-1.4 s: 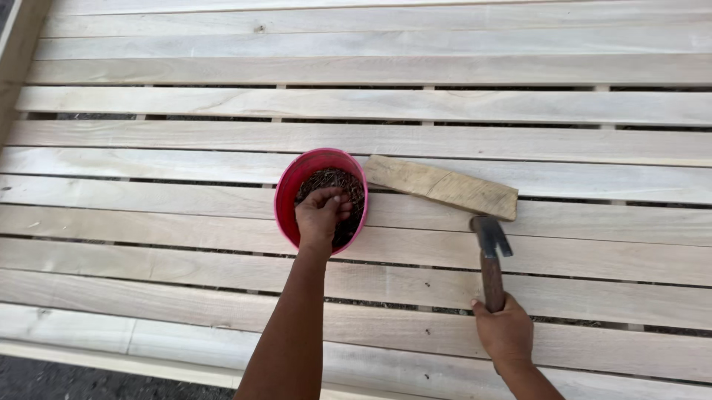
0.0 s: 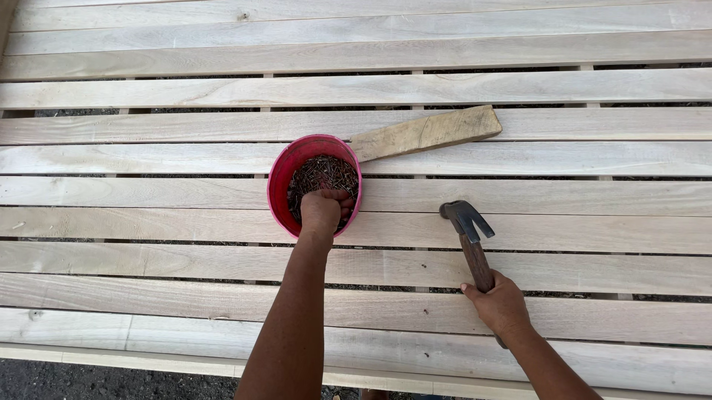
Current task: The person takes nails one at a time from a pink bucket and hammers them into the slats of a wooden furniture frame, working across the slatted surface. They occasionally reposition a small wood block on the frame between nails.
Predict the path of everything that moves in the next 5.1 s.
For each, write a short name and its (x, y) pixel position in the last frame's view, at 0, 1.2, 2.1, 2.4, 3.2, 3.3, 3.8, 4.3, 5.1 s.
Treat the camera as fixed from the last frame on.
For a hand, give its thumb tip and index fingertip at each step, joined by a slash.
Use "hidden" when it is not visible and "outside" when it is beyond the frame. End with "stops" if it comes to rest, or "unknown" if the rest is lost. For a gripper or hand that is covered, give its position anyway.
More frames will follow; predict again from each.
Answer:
claw hammer with wooden handle: (473, 251) (474, 267) (458, 261) (466, 254) (471, 255) (461, 258) (459, 256) (464, 251) (476, 236)
left hand: (335, 204)/(348, 195) (418, 224)/(421, 222) (419, 227)/(421, 223) (403, 225)/(410, 220) (402, 224)/(409, 221) (402, 225)/(410, 222) (393, 195)/(404, 181) (350, 197)/(339, 172) (333, 185)/(336, 181)
right hand: (461, 286)/(475, 288) (463, 303)/(476, 306) (451, 300)/(467, 304) (452, 287)/(465, 291) (456, 283)/(468, 289) (457, 292)/(467, 294) (458, 295)/(472, 305) (461, 288)/(473, 292) (466, 273)/(478, 276)

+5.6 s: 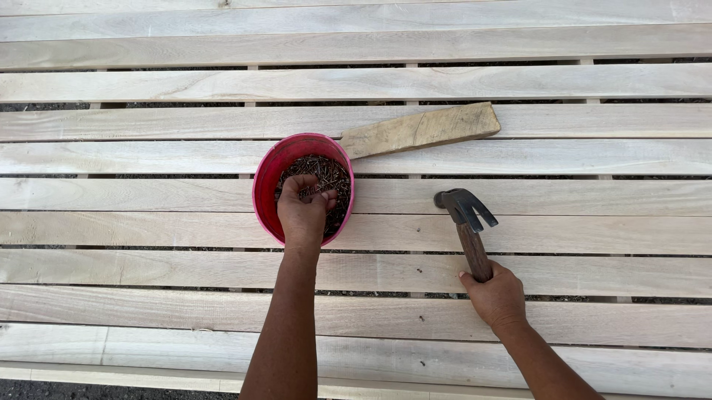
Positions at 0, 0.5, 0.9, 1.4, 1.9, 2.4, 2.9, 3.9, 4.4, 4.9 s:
claw hammer with wooden handle: (469, 237) (467, 241) (463, 246) (459, 249) (452, 236) (452, 236) (453, 229) (460, 234) (469, 220) (468, 233)
small metal nail: hidden (406, 186) (416, 187) (419, 194) stops
left hand: (322, 192)/(316, 179) (402, 186)/(406, 181) (412, 194)/(412, 192) (409, 204)/(412, 201) (409, 203)/(409, 200) (390, 210)/(394, 209) (391, 210)/(396, 208) (396, 208)/(400, 205) (398, 187)/(396, 174) (376, 164)/(376, 118)
right hand: (460, 274)/(470, 279) (457, 278)/(469, 280) (454, 282)/(465, 288) (450, 284)/(462, 289) (447, 271)/(461, 274) (451, 273)/(462, 273) (444, 269)/(457, 280) (448, 273)/(458, 282) (454, 258)/(464, 269) (455, 269)/(464, 282)

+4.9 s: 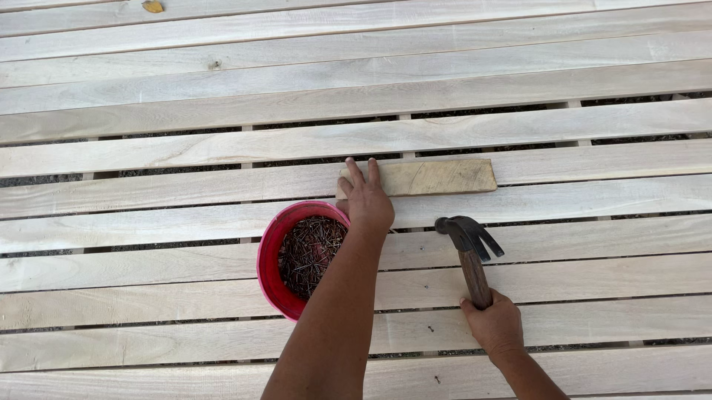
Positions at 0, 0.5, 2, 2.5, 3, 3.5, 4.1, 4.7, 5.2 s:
claw hammer with wooden handle: (471, 263) (464, 266) (448, 233) (547, 216) (463, 243) (465, 240) (462, 247) (462, 247) (453, 242)
pink bucket of nails: (309, 261) (309, 261) (325, 188) stops
small wood block: (419, 178) (453, 168) (508, 167) (560, 159) (555, 152) stops
small metal nail: hidden hidden hidden hidden (342, 188) (408, 205) (410, 214) stops
left hand: (374, 202)/(370, 156) (427, 211)/(402, 184) (359, 195)/(342, 168) (356, 188)/(354, 185) (341, 184)/(342, 174) (412, 206)/(412, 202) (408, 214)/(409, 212) stops
right hand: (460, 301)/(470, 313) (454, 304)/(463, 312) (433, 270)/(445, 285) (509, 242)/(519, 257) (450, 279)/(461, 289) (452, 278)/(465, 291) (451, 285)/(466, 298) (451, 285)/(466, 296) (444, 280)/(457, 292)

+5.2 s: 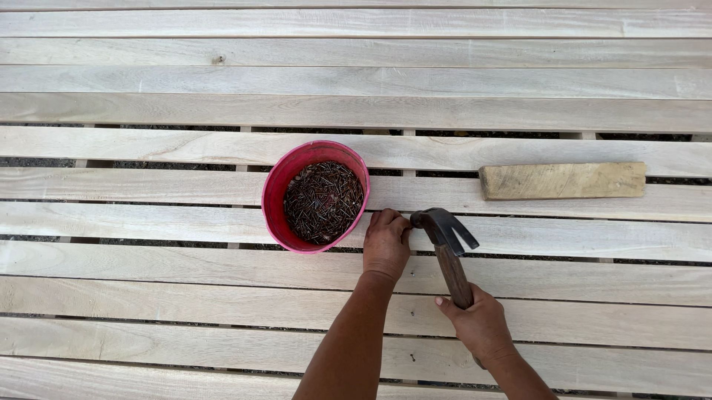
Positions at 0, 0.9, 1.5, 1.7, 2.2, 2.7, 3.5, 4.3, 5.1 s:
claw hammer with wooden handle: (448, 260) (453, 255) (451, 263) (457, 248) (457, 235) (456, 236) (457, 240) (453, 251) (455, 252)
small metal nail: hidden hidden hidden hidden hidden hidden (336, 191) (407, 196) (410, 198)
left hand: (406, 231)/(408, 228) (393, 236)/(398, 233) (395, 234)/(399, 231) (399, 230)/(404, 225) (355, 204)/(359, 176) (351, 197)/(352, 193) (336, 187)/(343, 184) (407, 194)/(405, 196) (408, 198)/(405, 197)
right hand: (435, 298)/(448, 311) (438, 299)/(452, 312) (443, 297)/(455, 304) (445, 288)/(459, 295) (448, 274)/(457, 277) (447, 273)/(457, 279) (446, 276)/(457, 289) (440, 287)/(450, 300) (442, 288)/(452, 304)

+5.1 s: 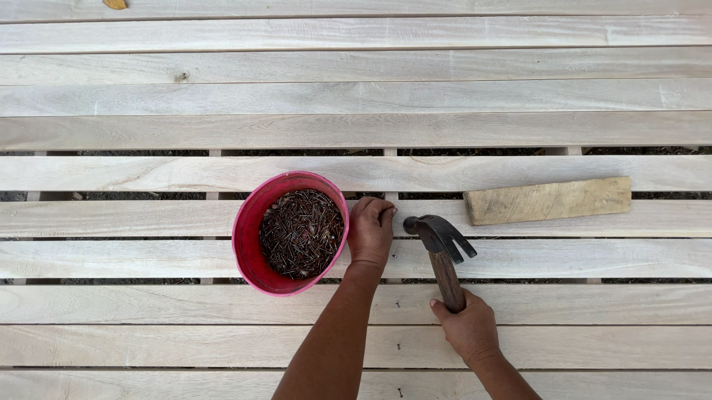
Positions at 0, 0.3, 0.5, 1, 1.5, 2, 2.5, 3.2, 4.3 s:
claw hammer with wooden handle: (443, 263) (442, 264) (442, 263) (441, 263) (441, 258) (453, 245) (436, 241) (436, 245) (450, 232)
left hand: (393, 209)/(391, 209) (396, 218)/(395, 216) (395, 215)/(395, 214) (396, 216)/(394, 217) (396, 217)/(394, 216) (382, 234)/(381, 212) (385, 244)/(383, 212) (387, 238)/(385, 210) (340, 206)/(319, 189)
right hand: (431, 301)/(442, 317) (430, 301)/(441, 316) (431, 301)/(442, 316) (430, 300)/(442, 314) (425, 295)/(441, 308) (431, 281)/(445, 298) (424, 280)/(438, 285) (427, 284)/(437, 289) (434, 267)/(443, 283)

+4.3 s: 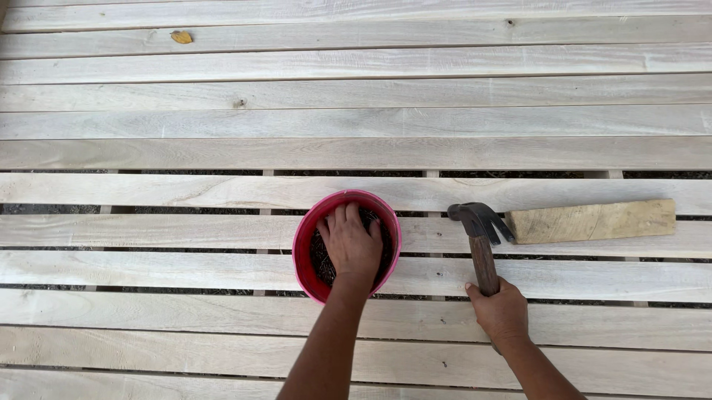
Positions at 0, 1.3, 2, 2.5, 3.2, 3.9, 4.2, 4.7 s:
claw hammer with wooden handle: (482, 250) (482, 251) (480, 252) (480, 252) (477, 244) (476, 241) (467, 238) (483, 229)
pink bucket of nails: (346, 247) (326, 214) stops
small metal nail: hidden (349, 210) (344, 217) (351, 191) (429, 201) stops
left hand: (373, 223)/(353, 206) (340, 202)/(344, 200) (337, 217)/(341, 208) (348, 190)/(349, 184) (428, 200)/(428, 198) (428, 204)/(430, 201) (427, 207)/(428, 204) (408, 229)/(401, 201)
right hand: (465, 284)/(475, 301) (466, 287)/(478, 305) (464, 288)/(474, 304) (465, 289)/(476, 302) (464, 280)/(478, 294) (463, 277)/(477, 288) (461, 275)/(475, 279) (465, 263)/(480, 276)

